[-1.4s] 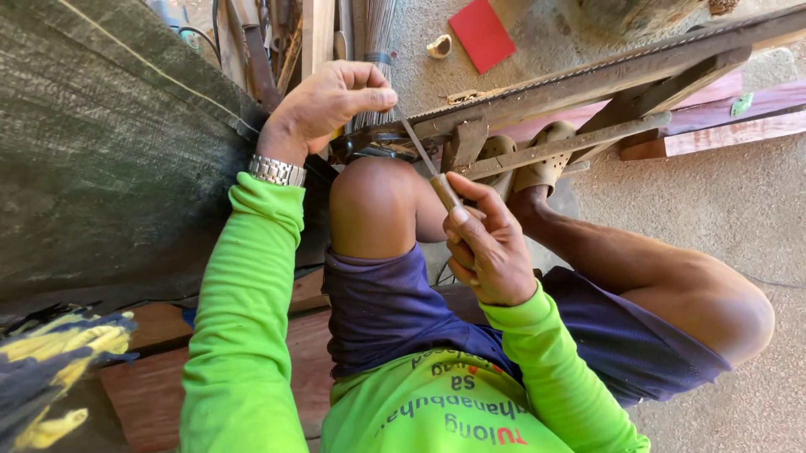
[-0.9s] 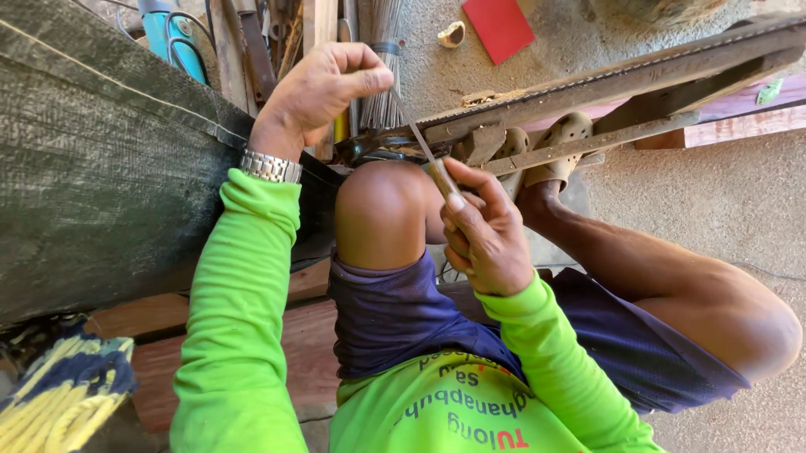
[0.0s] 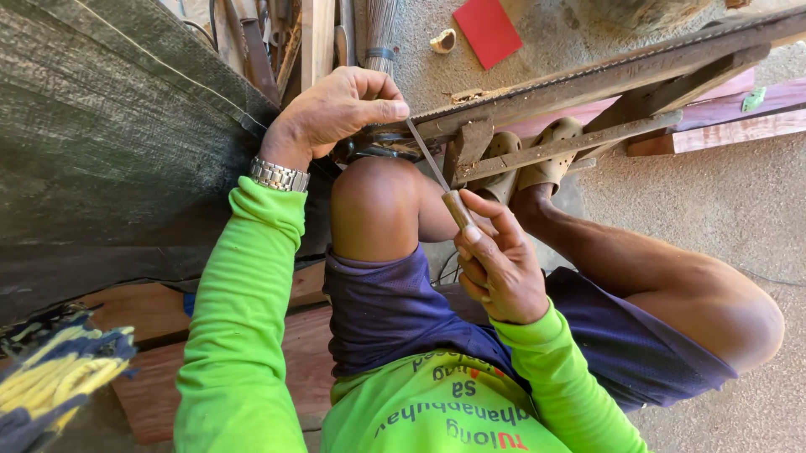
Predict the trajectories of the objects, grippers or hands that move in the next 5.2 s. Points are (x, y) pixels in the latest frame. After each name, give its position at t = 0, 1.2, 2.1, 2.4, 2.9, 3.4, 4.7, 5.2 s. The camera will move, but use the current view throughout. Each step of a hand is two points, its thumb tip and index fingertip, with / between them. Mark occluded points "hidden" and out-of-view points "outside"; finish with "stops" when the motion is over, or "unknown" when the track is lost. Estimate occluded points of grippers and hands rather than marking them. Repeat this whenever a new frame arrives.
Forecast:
metal file with wooden handle: (446, 187) (435, 169) (426, 143) (438, 182) (411, 125) (437, 176) (441, 192) (408, 124)
left hand: (406, 110)/(403, 113) (394, 90)/(391, 94) (378, 62)/(379, 66) (399, 107)/(397, 108) (371, 53)/(372, 58) (398, 102)/(398, 102) (405, 114)/(402, 117) (374, 51)/(373, 56)
right hand: (471, 231)/(463, 195) (463, 213)/(455, 176) (452, 190)/(445, 153) (465, 228)/(457, 191) (432, 168)/(427, 134) (464, 222)/(454, 185) (465, 234)/(455, 198) (434, 170)/(421, 136)

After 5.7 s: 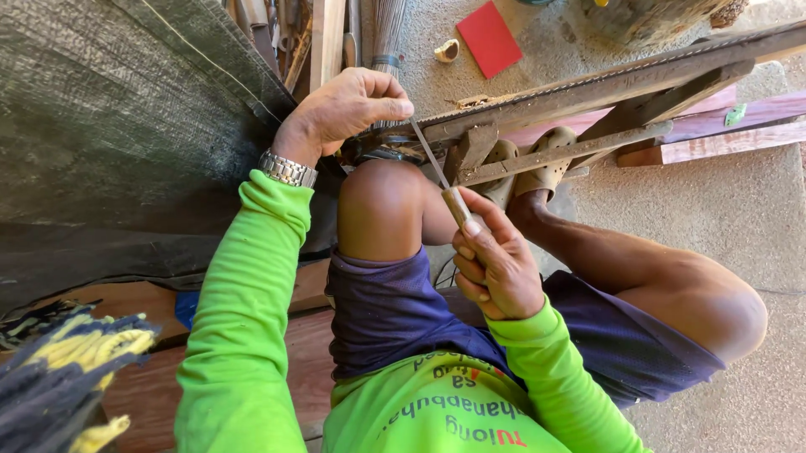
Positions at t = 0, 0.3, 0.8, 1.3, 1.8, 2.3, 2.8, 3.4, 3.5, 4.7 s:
metal file with wooden handle: (446, 184) (438, 166) (444, 161) (445, 183) (434, 145) (447, 188) (429, 140) (454, 183) (448, 171) (436, 146)
left hand: (412, 110)/(409, 114) (403, 91)/(401, 96) (404, 81)/(402, 83) (410, 110)/(407, 113) (394, 66)/(393, 71) (412, 114)/(408, 118) (390, 62)/(389, 67) (418, 111)/(414, 115) (412, 98)/(409, 102) (400, 75)/(398, 83)
right hand: (471, 227)/(459, 191) (462, 205)/(450, 173) (468, 206)/(455, 170) (469, 223)/(457, 190) (460, 187)/(445, 151) (473, 228)/(460, 194) (456, 180)/(443, 145) (480, 223)/(467, 190) (472, 208)/(460, 177) (459, 186)/(448, 156)

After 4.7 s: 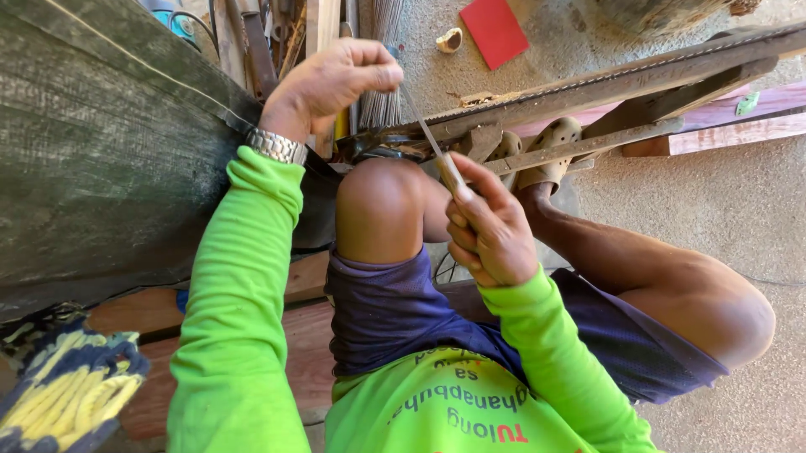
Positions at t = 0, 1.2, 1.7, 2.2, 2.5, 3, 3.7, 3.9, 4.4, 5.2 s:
metal file with wooden handle: (438, 151) (427, 130) (454, 183) (431, 134) (448, 153) (458, 192) (453, 176) (460, 194) (422, 118) (450, 171)
left hand: (400, 76)/(399, 83) (390, 55)/(388, 61) (417, 108)/(413, 111) (393, 59)/(389, 66) (404, 71)/(404, 75) (420, 115)/(416, 119) (413, 95)/(410, 97) (423, 117)/(417, 119) (386, 44)/(382, 50) (412, 91)/(408, 95)
right hand: (462, 195)/(450, 162) (452, 174)/(440, 140) (483, 232)/(470, 194) (454, 180)/(442, 146) (473, 202)/(460, 163) (483, 235)/(470, 199) (481, 224)/(468, 185) (487, 241)/(473, 203) (450, 166)/(437, 131) (474, 210)/(460, 176)

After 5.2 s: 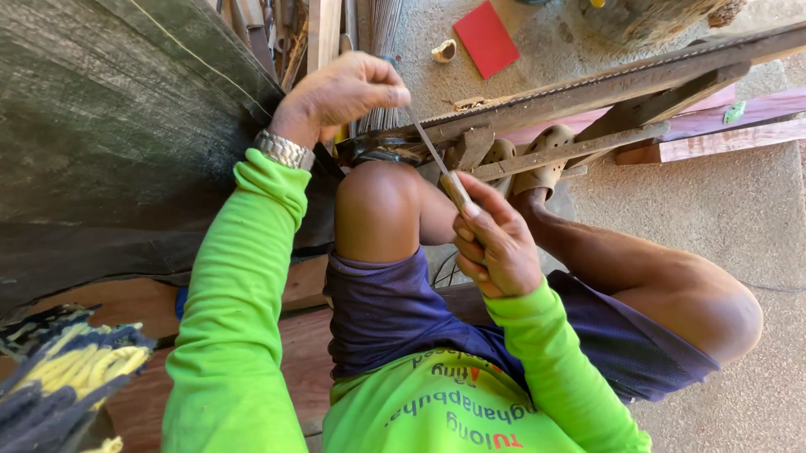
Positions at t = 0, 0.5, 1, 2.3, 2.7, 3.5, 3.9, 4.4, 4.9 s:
metal file with wooden handle: (445, 170) (446, 157) (450, 183) (423, 139) (431, 143) (451, 185) (421, 132) (452, 184) (418, 131)
left hand: (408, 96)/(404, 99) (407, 81)/(404, 83) (414, 112)/(409, 115) (388, 68)/(386, 74) (390, 66)/(386, 71) (415, 112)/(411, 116) (384, 62)/(380, 67) (413, 114)/(409, 116) (381, 62)/(379, 68)
right hand: (468, 206)/(454, 175) (474, 205)/(459, 168) (475, 224)/(461, 191) (445, 181)/(434, 153) (453, 175)/(444, 148) (460, 222)/(464, 193) (435, 172)/(436, 141) (464, 224)/(466, 192) (429, 167)/(430, 134)

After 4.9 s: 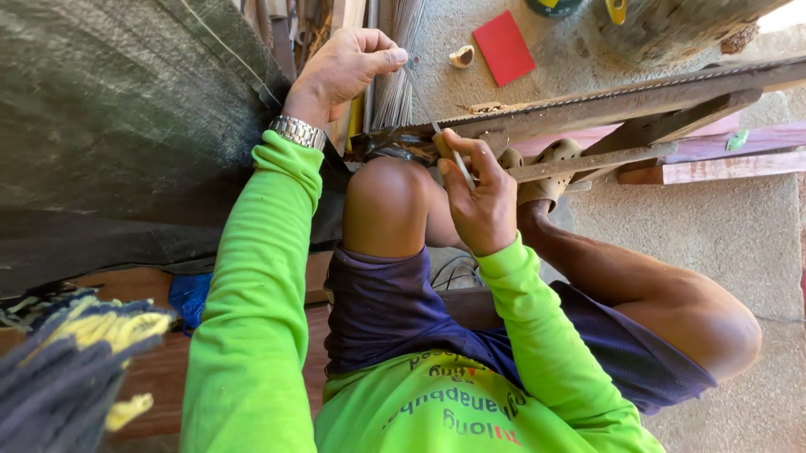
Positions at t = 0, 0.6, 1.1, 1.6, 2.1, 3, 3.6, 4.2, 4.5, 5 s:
metal file with wooden handle: (437, 130) (467, 184) (438, 132) (472, 177) (460, 158) (472, 185) (469, 154) (457, 154) (446, 131) (473, 185)
left hand: (405, 60)/(402, 66) (433, 112)/(428, 115) (404, 62)/(402, 67) (439, 103)/(435, 106) (427, 85)/(424, 90) (440, 111)/(436, 115) (433, 75)/(430, 80) (426, 81)/(422, 86) (415, 61)/(411, 65) (440, 110)/(435, 114)
right hand: (446, 165)/(450, 133) (477, 226)/(483, 187) (448, 169)/(450, 134) (483, 218)/(488, 183) (468, 193)/(472, 159) (481, 220)/(486, 185) (480, 197)/(486, 159) (466, 190)/(472, 153) (458, 171)/(463, 133) (483, 221)/(489, 186)

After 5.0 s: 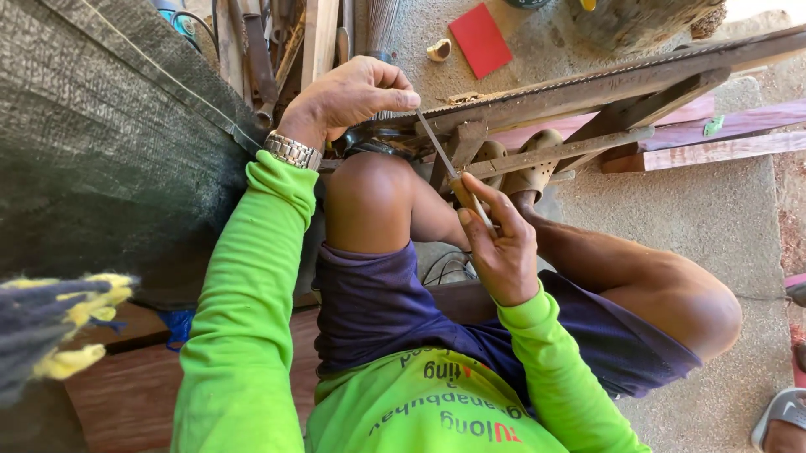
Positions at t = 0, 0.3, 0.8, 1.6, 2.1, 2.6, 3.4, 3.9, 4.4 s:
metal file with wooden handle: (455, 175) (440, 148) (448, 144) (421, 118) (454, 169) (421, 118) (454, 176) (432, 132) (457, 178)
left hand: (418, 101)/(413, 106) (403, 76)/(400, 83) (407, 68)/(406, 73) (384, 48)/(381, 55) (415, 96)/(411, 100) (388, 50)/(385, 55) (419, 102)/(414, 108) (393, 54)/(391, 61) (420, 103)/(416, 109)
right hand: (466, 211)/(470, 175) (451, 183)/(454, 146) (462, 187)/(465, 146) (433, 153)/(436, 117) (466, 208)/(470, 171) (434, 155)/(437, 120) (465, 212)/(470, 175) (443, 169)/(446, 129) (466, 213)/(472, 177)

